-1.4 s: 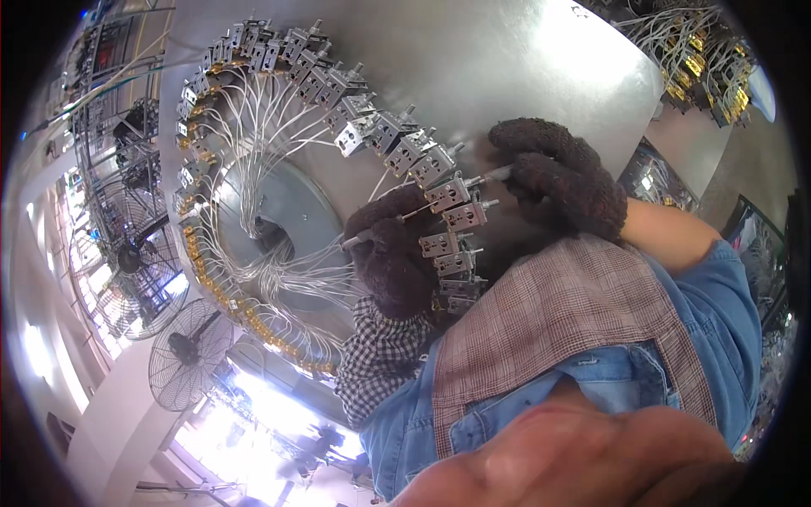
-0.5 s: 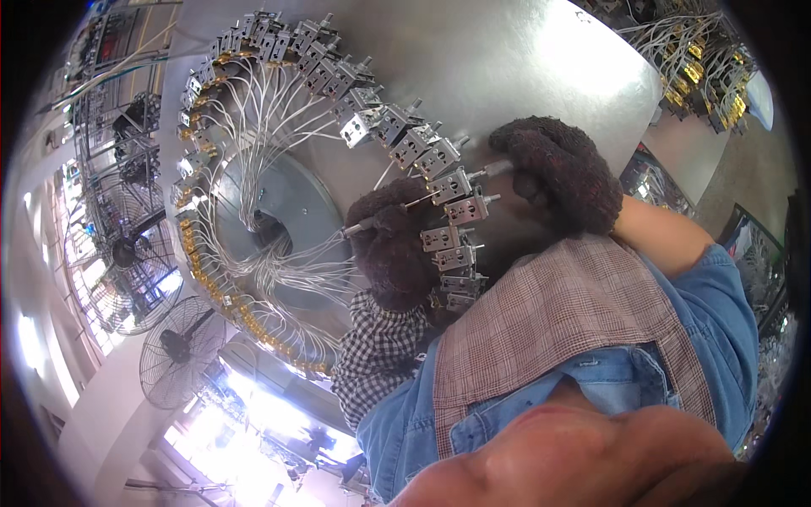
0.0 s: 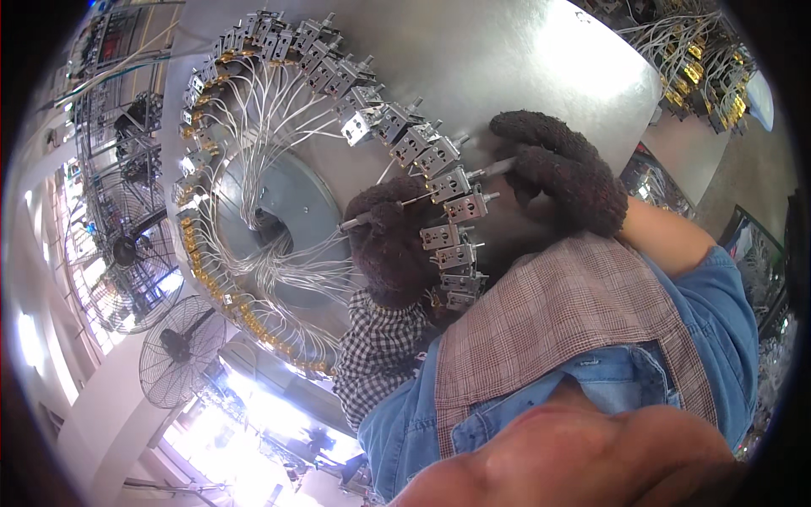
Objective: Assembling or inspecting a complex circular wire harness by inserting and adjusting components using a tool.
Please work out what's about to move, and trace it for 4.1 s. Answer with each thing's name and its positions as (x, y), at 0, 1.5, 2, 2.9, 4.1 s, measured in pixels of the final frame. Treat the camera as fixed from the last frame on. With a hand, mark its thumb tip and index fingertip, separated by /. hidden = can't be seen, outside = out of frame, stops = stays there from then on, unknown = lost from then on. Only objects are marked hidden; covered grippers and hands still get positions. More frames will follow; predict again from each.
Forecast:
slim metal screwdriver: (376, 214) (379, 227) (389, 233) stops
gray-handled screwdriver: (499, 167) (518, 168) (510, 194) stops
left hand: (374, 206)/(399, 186) (375, 221)/(414, 199) (387, 230)/(407, 208) (392, 226)/(405, 208) (395, 225)/(415, 208)
right hand: (522, 171)/(506, 134) (541, 183)/(527, 146) (537, 187)/(517, 152) (539, 187)/(517, 159) (533, 198)/(519, 164)

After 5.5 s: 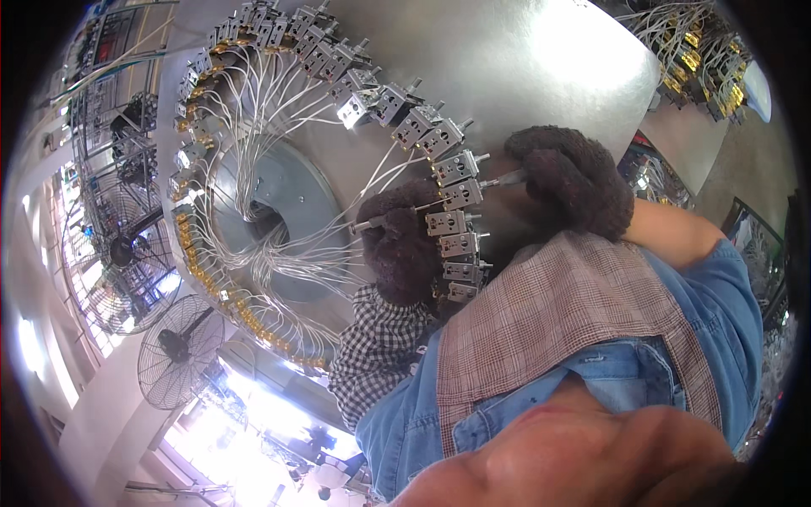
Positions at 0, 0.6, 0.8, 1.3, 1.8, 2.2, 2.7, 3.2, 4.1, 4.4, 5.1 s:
slim metal screwdriver: (389, 218) (388, 216) (387, 215) (387, 217) (389, 216) (390, 215) (389, 211) (362, 233) (376, 233) stops
gray-handled screwdriver: (512, 177) (510, 179) (511, 178) (511, 178) (513, 177) (512, 177) (514, 174) (527, 178) (501, 208) stops
circular bundle of wired metal thermostats: (313, 189) (313, 189) (313, 189) (313, 189) (313, 189) (313, 189) (313, 189) (312, 201) (325, 213) stops
left hand: (387, 215)/(415, 192) (397, 212)/(419, 192) (400, 211)/(416, 192) (388, 212)/(423, 193) (389, 210)/(415, 193) (389, 203)/(425, 195) (397, 205)/(418, 189) (357, 233)/(367, 208) (386, 232)/(387, 204) (381, 231)/(387, 205) (388, 234)/(390, 206)
right hand: (534, 179)/(519, 149) (534, 182)/(521, 155) (535, 187)/(523, 158) (539, 177)/(524, 139) (540, 177)/(522, 139) (533, 174)/(525, 155) (540, 171)/(524, 141) (553, 166)/(531, 133) (525, 197)/(514, 167) (524, 197)/(511, 168) (527, 187)/(509, 166)

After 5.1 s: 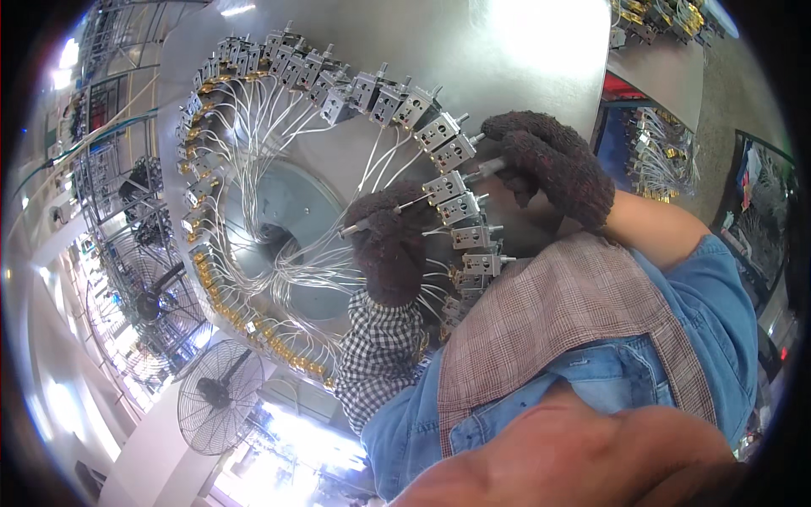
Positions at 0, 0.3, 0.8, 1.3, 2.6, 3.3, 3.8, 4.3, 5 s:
right hand: (513, 141)/(494, 130) (517, 141)/(494, 129) (515, 148)/(489, 126) (510, 146)/(490, 127) (508, 132)/(487, 129) (514, 139)/(491, 115) (506, 137)/(484, 130) (509, 139)/(485, 123) (533, 150)/(507, 122)

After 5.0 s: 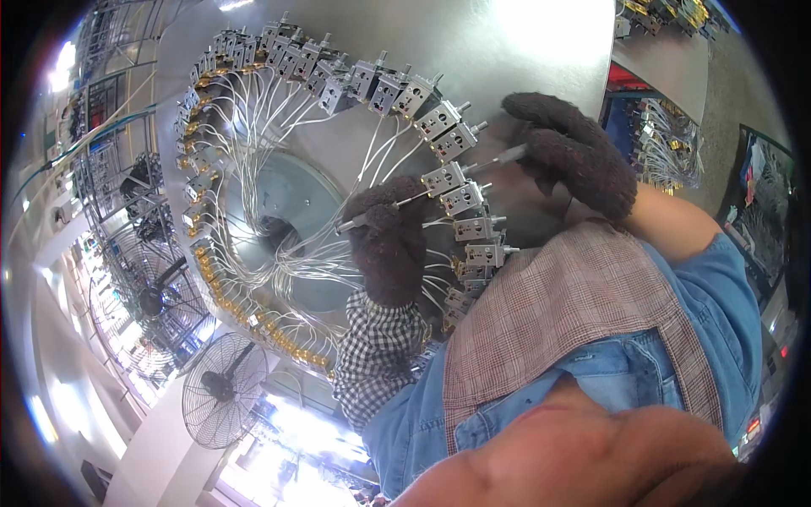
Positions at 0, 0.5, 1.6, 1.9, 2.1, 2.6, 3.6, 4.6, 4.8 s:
slim metal screwdriver: (375, 214) (391, 231) (389, 229) (388, 226) (391, 225) (388, 225) (396, 226) stops
gray-handled screwdriver: (512, 155) (510, 177) (504, 178) (507, 177) (507, 179) (506, 178) (513, 178) (448, 46) (386, 91)
left hand: (399, 213)/(392, 187) (406, 223)/(406, 206) (396, 229)/(397, 203) (407, 220)/(402, 200) (409, 219)/(407, 201) (404, 220)/(404, 201) (410, 218)/(411, 200) (410, 222)/(413, 204) (421, 220)/(416, 200)
right hand: (539, 140)/(512, 111) (535, 162)/(512, 131) (529, 176)/(506, 145) (524, 166)/(502, 133) (525, 155)/(503, 140) (529, 165)/(505, 141) (524, 175)/(504, 148) (482, 22)/(448, 11) (405, 77)/(369, 68)

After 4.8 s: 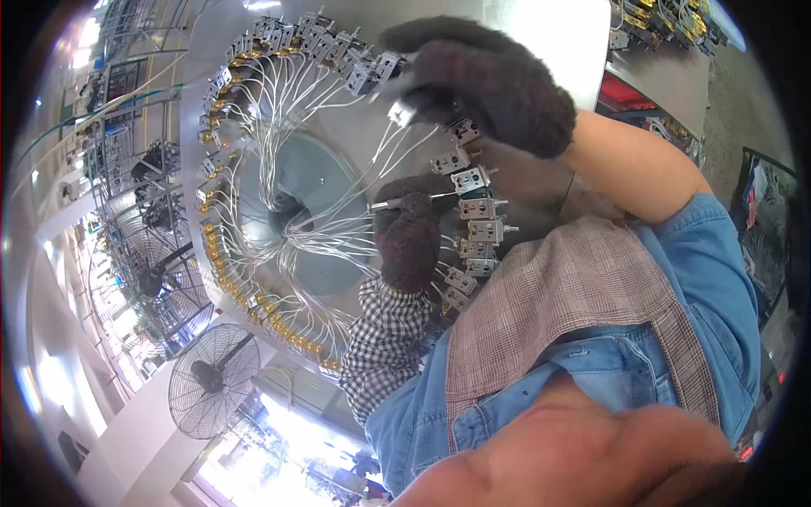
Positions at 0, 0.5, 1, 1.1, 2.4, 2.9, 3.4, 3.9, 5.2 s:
slim metal screwdriver: (408, 200) (399, 188) (384, 152) (375, 164) (352, 228) (340, 220) (337, 258) (367, 306) (342, 178)
gray-handled screwdriver: (408, 70) (431, 101) (450, 129) (432, 130) hidden hidden hidden hidden hidden
circular bundle of wired metal thermostats: (337, 189) (335, 190) (335, 198) (330, 200) (323, 193) (317, 189) (324, 194) (326, 206) (325, 191)
left hand: (428, 197)/(425, 180) (409, 180)/(423, 165) (411, 147)/(415, 140) (405, 158)/(407, 149) (373, 231)/(358, 217) (357, 216)/(351, 201) (336, 251)/(339, 239) (388, 301)/(382, 292) (359, 177)/(361, 162)
right hand: (425, 57)/(395, 51) (323, 106)/(297, 100) (481, 109)/(441, 103) (464, 109)/(427, 104) (386, 75)/(385, 86) (368, 54)/(369, 64) (389, 55)/(379, 56) (375, 45)/(377, 55) (396, 31)/(376, 45)

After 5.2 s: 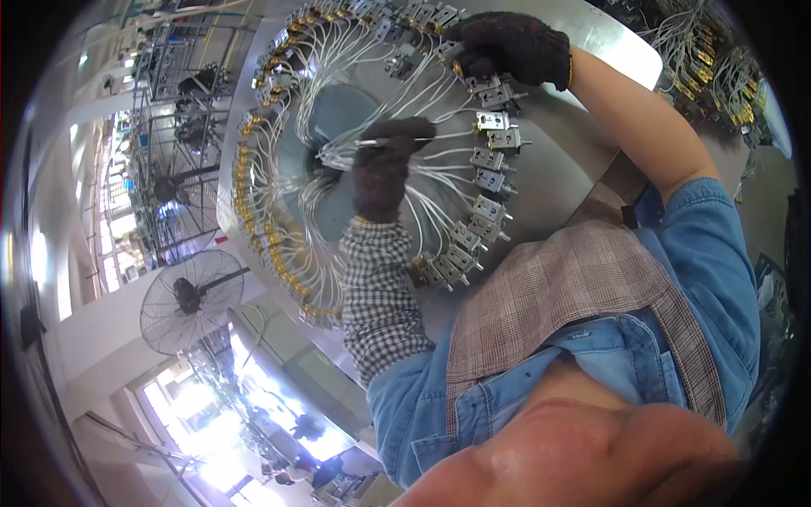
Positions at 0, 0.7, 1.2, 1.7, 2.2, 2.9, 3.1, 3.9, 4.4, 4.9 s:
slim metal screwdriver: (384, 142) (420, 109) (418, 103) (419, 98) (417, 99) (418, 94) (420, 93) (418, 93) (418, 94) (417, 107)
gray-handled screwdriver: hidden (502, 29) (524, 73) (515, 71) (516, 79) (516, 74) (516, 70) (513, 69) (515, 73) (536, 68)
left hand: (399, 145)/(404, 133) (436, 110)/(442, 95) (426, 97)/(442, 91) (425, 94)/(438, 88) (432, 97)/(434, 96) (435, 98)/(434, 98) (433, 95)/(434, 96) (434, 93)/(437, 91) (436, 95)/(434, 94) (421, 102)/(435, 95)
right hand: (469, 33)/(448, 40) (521, 20)/(497, 19) (545, 62)/(528, 46) (538, 56)/(522, 42) (535, 65)/(521, 58) (530, 50)/(517, 53) (533, 56)/(518, 46) (533, 49)/(516, 43) (529, 50)/(516, 53) (558, 48)/(540, 31)

